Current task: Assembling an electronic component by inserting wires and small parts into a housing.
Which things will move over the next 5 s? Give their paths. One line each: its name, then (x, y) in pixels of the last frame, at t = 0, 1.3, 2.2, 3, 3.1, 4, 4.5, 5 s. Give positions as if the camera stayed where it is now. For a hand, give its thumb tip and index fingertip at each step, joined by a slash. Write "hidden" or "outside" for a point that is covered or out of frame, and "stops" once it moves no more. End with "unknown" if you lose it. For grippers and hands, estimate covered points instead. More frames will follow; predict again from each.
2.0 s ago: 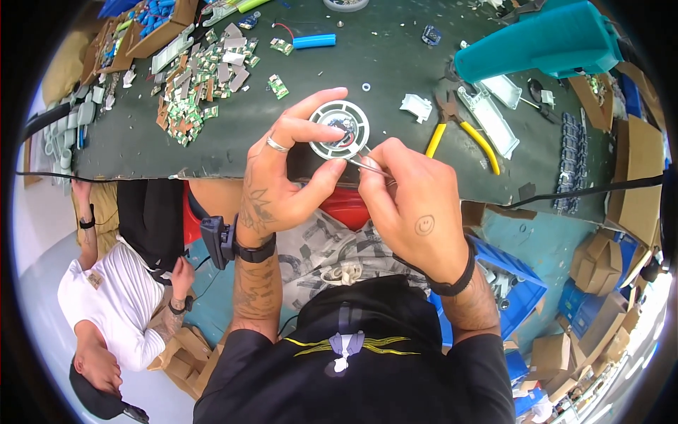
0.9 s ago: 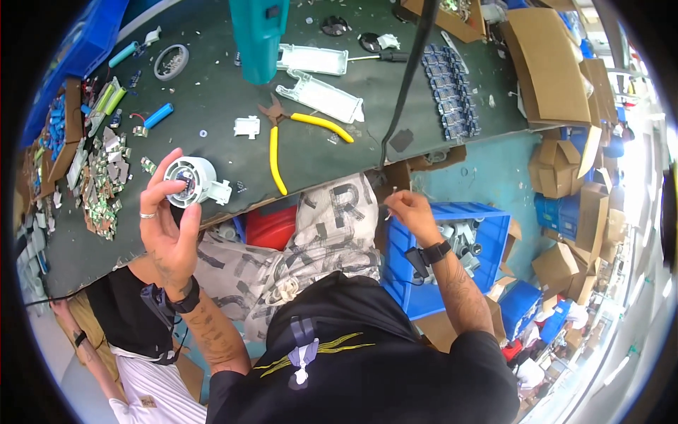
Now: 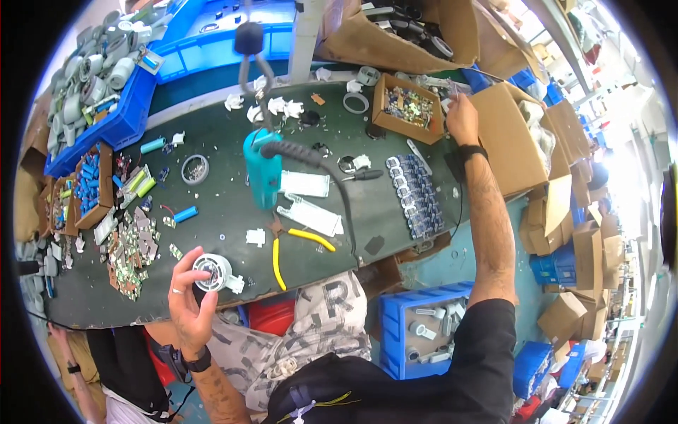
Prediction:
round white plastic housing: (212, 272) (203, 281) (212, 269) (211, 264) (213, 267) (222, 272) stops
left hand: (210, 296)/(204, 275) (197, 293)/(191, 278) (212, 292)/(203, 275) (227, 286)/(204, 262) (230, 288)/(206, 263) (234, 288)/(213, 274) stops
right hand: (449, 100)/(446, 97) (451, 74)/(453, 74) (501, 52)/(497, 52) (265, 289)/(259, 284) (258, 285)/(252, 281) (254, 290)/(254, 288) (260, 286)/(258, 284) (259, 287)/(258, 288)

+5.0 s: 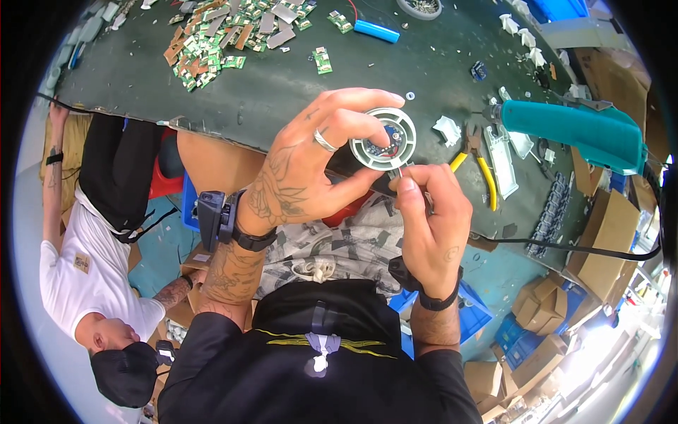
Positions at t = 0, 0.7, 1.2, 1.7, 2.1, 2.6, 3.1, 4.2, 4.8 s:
round white plastic housing: (385, 139) (385, 137) (388, 139) (389, 148) (392, 148) (396, 149) (398, 151) (395, 160) (394, 157)
red and black wire with white connectors: (400, 173) (410, 174) (417, 176) (435, 136) stops
metal tweezers: hidden (436, 191) (452, 213) (474, 146) (427, 176) (432, 170) (411, 165) (427, 154) (426, 153)
left hand: (371, 162)/(381, 135) (374, 162)/(381, 132) (375, 164)/(382, 140) (364, 169)/(381, 149) (368, 171)/(383, 151) (371, 171)/(388, 151) (372, 172)/(391, 151) (371, 173)/(389, 156) (371, 172)/(386, 154)
right hand: (402, 185)/(400, 185) (400, 178)/(405, 172) (416, 189)/(420, 179) (453, 166)/(466, 139) (458, 198)/(442, 151) (472, 185)/(454, 133) (453, 186)/(446, 160) (440, 157)/(451, 158) (433, 160)/(449, 159)

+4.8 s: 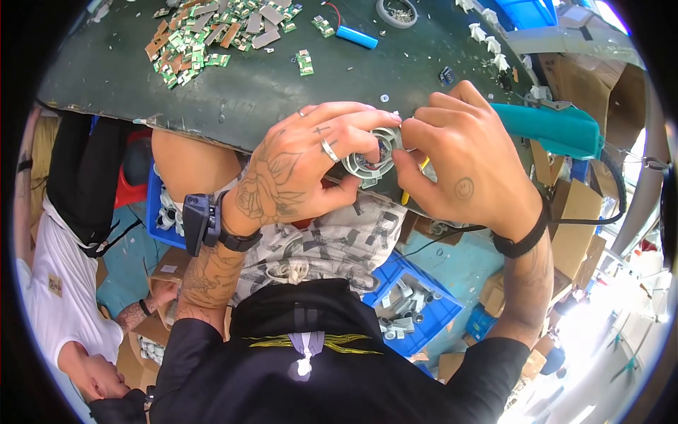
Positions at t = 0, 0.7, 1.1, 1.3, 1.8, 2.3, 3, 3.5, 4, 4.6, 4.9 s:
round white plastic housing: (371, 154) (361, 143) (329, 128) (334, 112) (356, 132) stops
red and black wire with white connectors: (408, 135) (408, 135) (408, 135) (408, 135) (400, 180) (382, 171) (374, 167) stops
metal tweezers: (400, 149) (422, 152) (361, 143) (380, 129) (433, 238) (401, 234) (404, 222) (405, 220) (392, 223) (389, 228) (385, 228)
left hand: (347, 169)/(365, 151) (343, 164)/(358, 143) (317, 151)/(333, 126) (313, 134)/(331, 108) (346, 162)/(355, 130) (344, 158)/(351, 125) (347, 159)/(356, 128) (341, 157)/(352, 128) stops
right hand: (408, 156)/(422, 154) (417, 155)/(444, 154) (392, 155)/(400, 146) (397, 144)/(412, 138) (401, 200)/(412, 192) (379, 190)/(393, 187) (374, 187)/(384, 183) (372, 184)/(383, 180) (370, 180)/(381, 181) (365, 179)/(375, 181) (364, 178)/(376, 181)

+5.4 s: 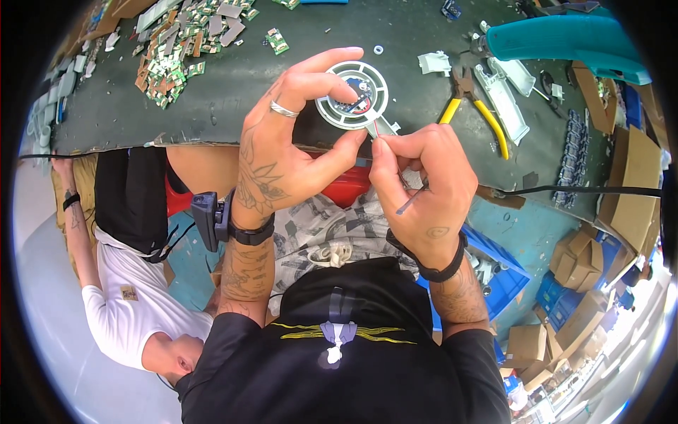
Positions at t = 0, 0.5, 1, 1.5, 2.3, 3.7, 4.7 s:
round white plastic housing: (353, 95) (353, 96) (354, 95) (353, 95) (356, 92) (372, 109) (375, 108)
red and black wire with white connectors: (377, 130) (376, 129) (377, 130) (377, 131) (383, 131) (392, 178) (398, 174)
metal tweezers: (409, 204) (402, 209) (410, 207) (417, 200) (419, 203) (397, 159) (393, 194)
left hand: (355, 129)/(346, 91) (355, 129)/(346, 91) (355, 129)/(346, 91) (355, 128)/(346, 92) (351, 124)/(350, 92) (379, 137)/(357, 46) (382, 129)/(357, 55)
right hand: (380, 145)/(389, 146) (376, 147)/(386, 147) (379, 147)/(389, 149) (380, 147)/(390, 147) (383, 143)/(394, 136) (413, 121)/(395, 106) (404, 122)/(384, 93)

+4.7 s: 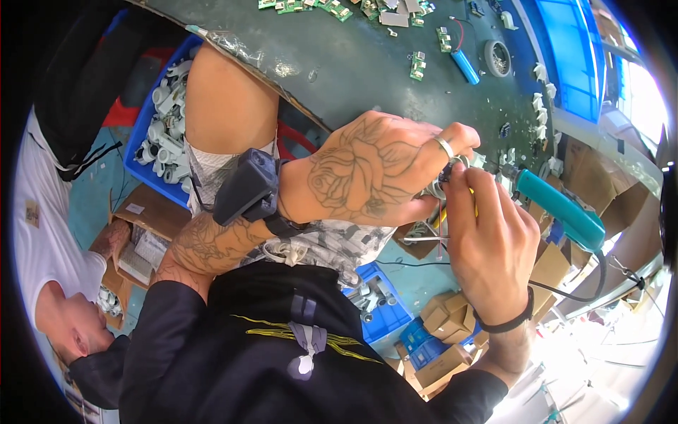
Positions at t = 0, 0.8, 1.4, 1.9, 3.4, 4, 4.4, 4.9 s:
round white plastic housing: (447, 176) (442, 173) (441, 174) (439, 178) (430, 162) (430, 156) (434, 157) (431, 166)
red and black wire with white connectors: (438, 228) (424, 227) (425, 229) (426, 228) (408, 202) (406, 200) (411, 201) (423, 203)
metal tweezers: (426, 238) (448, 193) (443, 189) (442, 188) (426, 237) (425, 230) (430, 239) (433, 246)
left hand: (432, 187)/(472, 142) (416, 185)/(470, 144) (412, 184)/(466, 144) (414, 183)/(462, 167) (403, 175)/(450, 151) (401, 172)/(451, 164) (396, 170)/(464, 135) (412, 189)/(456, 116)
right hand: (459, 197)/(463, 174) (456, 204)/(467, 214) (446, 204)/(460, 212) (446, 199)/(458, 203) (401, 221)/(407, 219) (405, 224)/(406, 220) (408, 224)/(414, 214) (415, 226)/(421, 214)

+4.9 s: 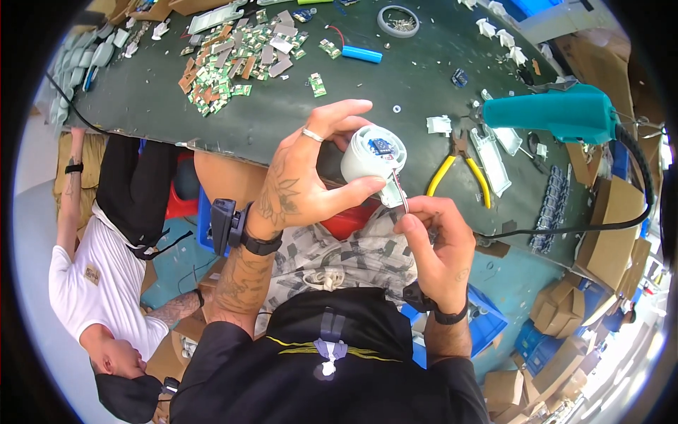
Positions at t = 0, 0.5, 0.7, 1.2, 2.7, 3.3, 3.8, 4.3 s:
round white plastic housing: (374, 157) (368, 153) (363, 152) (374, 148) (373, 155) (381, 146) (386, 138) (392, 143)
red and black wire with white connectors: (402, 194) (390, 199) (370, 204) (382, 201) (400, 206) (386, 193) (381, 187) (398, 188)
metal tweezers: (432, 233) (427, 236) (422, 241) (428, 240) (446, 240) (416, 242) (412, 241) (438, 227)
left hand: (374, 185)/(363, 102) (361, 181)/(357, 108) (344, 179)/(345, 102) (352, 177)/(369, 134) (375, 183)/(376, 127) (376, 178)/(377, 133) (363, 162)/(380, 119) (368, 168)/(379, 117)
right hand: (402, 219)/(404, 206) (393, 228)/(400, 218) (383, 237)/(390, 223) (391, 226)/(400, 214) (415, 217)/(421, 206) (388, 227)/(386, 212) (383, 221)/(382, 205) (411, 200)/(416, 189)

